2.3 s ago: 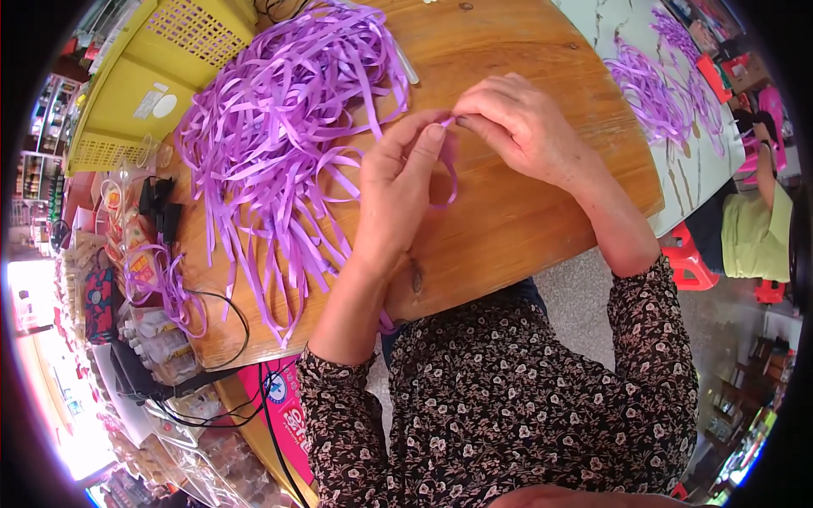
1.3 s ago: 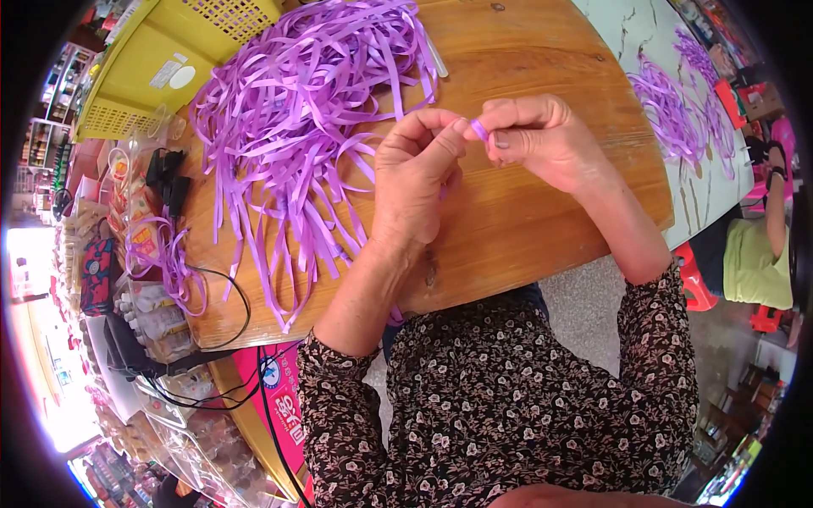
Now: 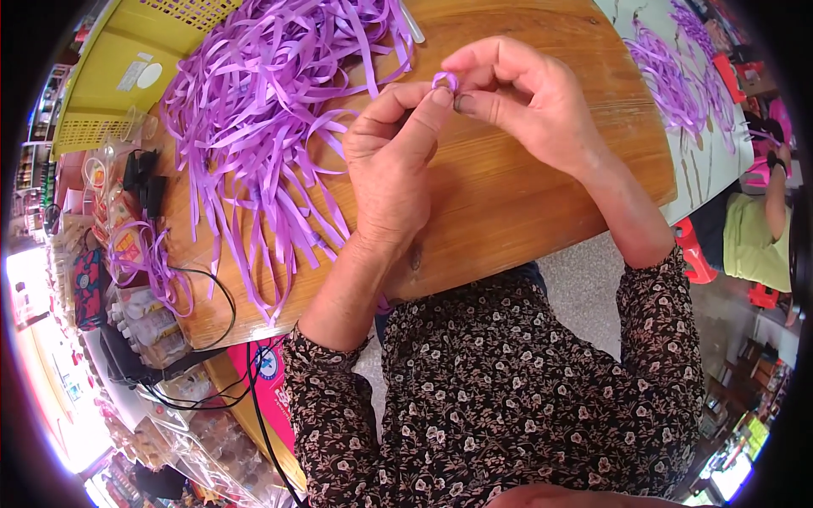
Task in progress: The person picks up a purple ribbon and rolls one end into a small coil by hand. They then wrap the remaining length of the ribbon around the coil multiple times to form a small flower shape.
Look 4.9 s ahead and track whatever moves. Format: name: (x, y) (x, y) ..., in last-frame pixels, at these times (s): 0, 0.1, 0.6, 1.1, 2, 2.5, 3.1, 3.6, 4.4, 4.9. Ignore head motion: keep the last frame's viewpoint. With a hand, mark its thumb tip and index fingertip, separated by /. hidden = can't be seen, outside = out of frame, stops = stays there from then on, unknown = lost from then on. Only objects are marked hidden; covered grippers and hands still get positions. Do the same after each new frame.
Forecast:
purple ribbon with small end clasps: (445, 80) (448, 82) (454, 109) (454, 106) (444, 102) (462, 101) (459, 96) (459, 99) (468, 98) (467, 94)
left hand: (440, 93)/(446, 90) (438, 94)/(447, 91) (455, 112)/(455, 111) (453, 112)/(449, 107) (451, 110)/(445, 105) (460, 110)/(454, 101) (451, 112)/(451, 95) (455, 109)/(453, 94) (464, 117)/(461, 96) (451, 111)/(458, 105)
right hand: (466, 98)/(454, 76) (465, 99)/(449, 78) (480, 102)/(453, 84) (482, 107)/(483, 92) (474, 96)/(476, 91) (469, 90)/(458, 92) (477, 88)/(468, 77) (479, 106)/(474, 93) (484, 94)/(485, 90) (487, 84)/(485, 80)

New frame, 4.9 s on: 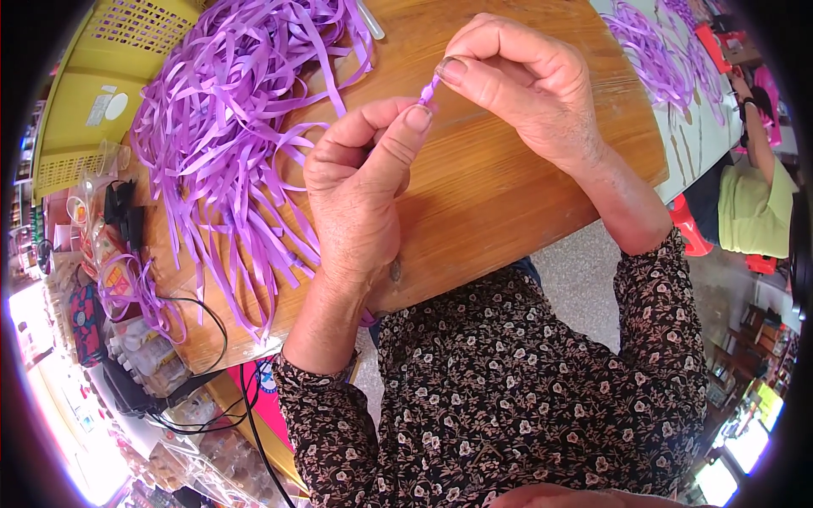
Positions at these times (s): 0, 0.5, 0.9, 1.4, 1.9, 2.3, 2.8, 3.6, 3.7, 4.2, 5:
purple ribbon with small end clasps: (428, 91) (433, 99) (430, 108) (396, 90) (413, 110) (435, 88) (422, 60) (395, 109) (396, 83) (319, 37) (369, 135)
left hand: (412, 112)/(420, 103) (423, 119)/(428, 106) (414, 116)/(418, 110) (372, 105)/(378, 102) (400, 113)/(406, 110) (419, 116)/(416, 111) (388, 101)/(387, 91) (403, 115)/(398, 103) (357, 112)/(351, 104) (142, 246)/(142, 242) (163, 220)/(160, 197)
right hand: (449, 78)/(447, 74) (448, 98)/(436, 66) (451, 99)/(430, 80) (460, 92)/(444, 74) (437, 122)/(421, 90) (496, 69)/(489, 47) outside (439, 101)/(427, 74) (470, 57)/(459, 37) outside outside

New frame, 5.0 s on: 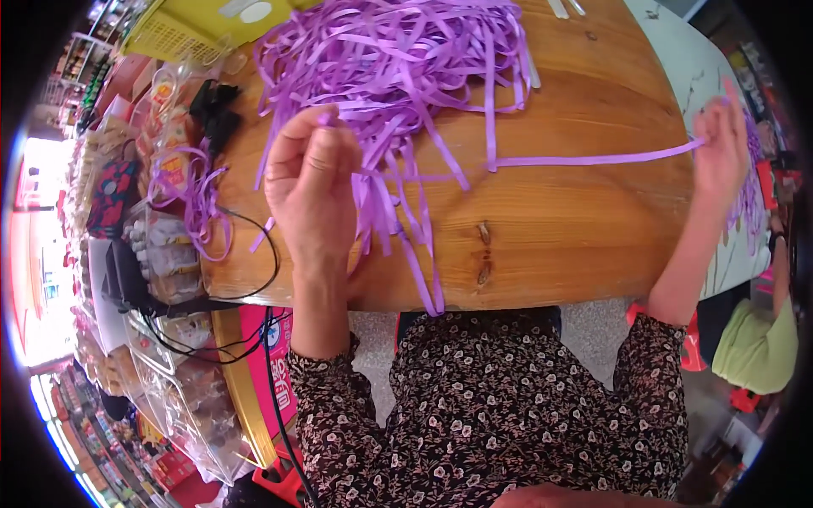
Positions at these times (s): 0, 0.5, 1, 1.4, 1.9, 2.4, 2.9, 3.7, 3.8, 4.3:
purple ribbon with small end clasps: (521, 161) (534, 147) (536, 137) (527, 132) (527, 131) (528, 129) (532, 129) (531, 126) stops
left hand: (311, 134)/(316, 113) (495, 172)/(499, 152) (538, 195)/(544, 178) (532, 191)/(538, 174) (537, 194)/(540, 181) (535, 194)/(542, 180) (536, 198)/(539, 194) (526, 184)/(529, 166) (527, 184)/(530, 166) (558, 184)/(552, 147)
right hand: (721, 105)/(721, 78) (550, 200)/(555, 126) (555, 205)/(557, 175) (563, 188)/(563, 174) (563, 185)/(565, 182) (551, 195)/(547, 159) (560, 206)/(561, 180) (568, 183)/(565, 137) (569, 181)/(565, 138) (575, 166)/(566, 127)

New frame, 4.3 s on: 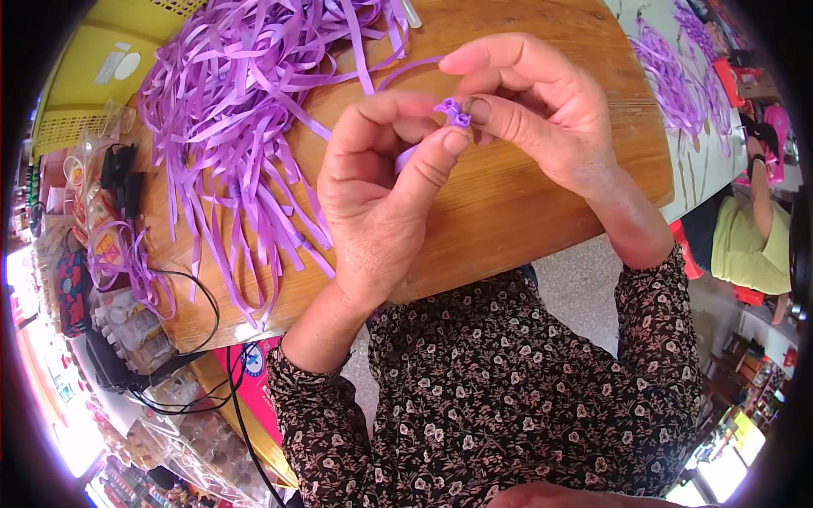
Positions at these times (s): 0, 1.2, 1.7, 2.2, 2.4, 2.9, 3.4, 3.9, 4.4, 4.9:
purple ribbon with small end clasps: (404, 70) (443, 124) (411, 63) (424, 53) (427, 51) (445, 54) (491, 127) (448, 178) (457, 162) (449, 166)
left hand: (452, 136)/(432, 91) (455, 131)/(452, 105) (444, 123)/(439, 113) (364, 99)/(376, 81) (389, 104)/(392, 82) (396, 111)/(400, 82) (256, 122)/(263, 60) (418, 144)/(419, 93) (443, 131)/(428, 85) (423, 132)/(422, 96)
right hand: (473, 106)/(447, 59) (475, 117)/(445, 65) (472, 118)/(444, 86) (458, 152)/(455, 114) (437, 162)/(428, 130) (445, 143)/(442, 104) (664, 47)/(648, 3) (481, 127)/(473, 76) (491, 118)/(479, 76) (485, 129)/(478, 104)

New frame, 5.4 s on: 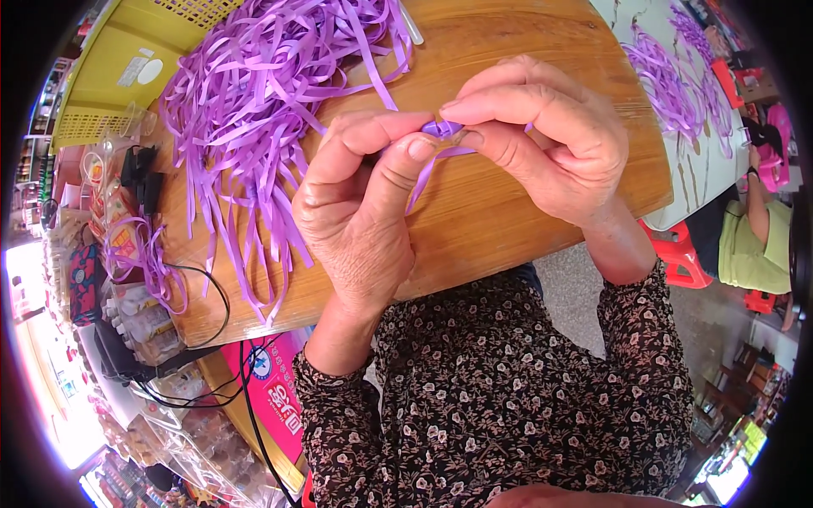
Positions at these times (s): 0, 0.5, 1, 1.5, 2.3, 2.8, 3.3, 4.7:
purple ribbon with small end clasps: (431, 161) (430, 158) (440, 109) (436, 158) (463, 156) (462, 204) (446, 232) (437, 224)
left hand: (414, 141)/(409, 115) (419, 142)/(407, 121) (449, 133)/(422, 73) (383, 105)/(390, 68) (191, 108)/(202, 79) (406, 116)/(410, 100) (424, 129)/(428, 104) (422, 126)/(421, 102)
right hand: (466, 133)/(459, 114) (473, 132)/(465, 107) (462, 112)/(442, 78) (459, 119)/(456, 90) (698, 34)/(687, 15) (487, 76)/(470, 69) (479, 105)/(469, 91) (461, 122)/(438, 98)

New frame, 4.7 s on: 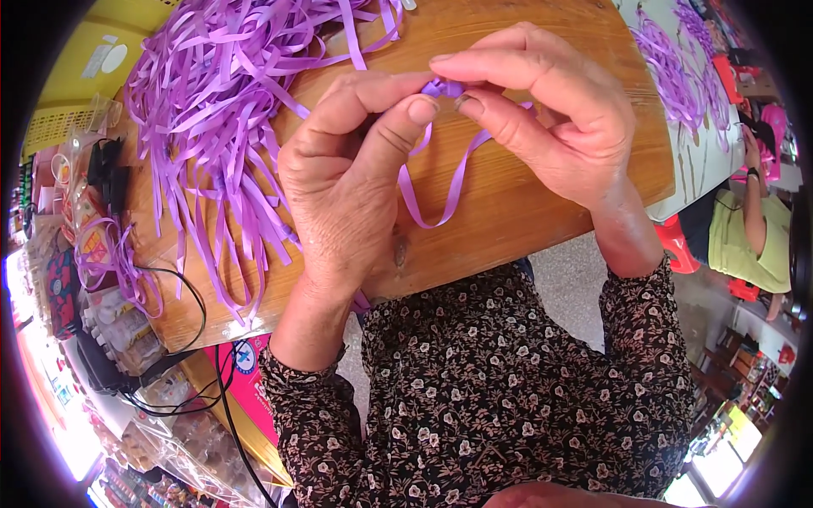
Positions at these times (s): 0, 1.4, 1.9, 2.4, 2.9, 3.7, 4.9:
purple ribbon with small end clasps: (438, 224) (444, 207) (442, 206) (446, 207) (454, 206) (445, 214) (442, 196)
left hand: (421, 102)/(420, 72) (422, 130)/(427, 106) (425, 133)/(426, 109) (422, 130)/(427, 109) (424, 133)/(428, 112) (415, 131)/(415, 105) (426, 125)/(417, 114)
right hand: (469, 99)/(445, 68) (480, 121)/(472, 99) (480, 119)/(474, 101) (478, 114)/(463, 92) (483, 118)/(469, 99) (477, 103)/(468, 111) (473, 121)/(465, 105)

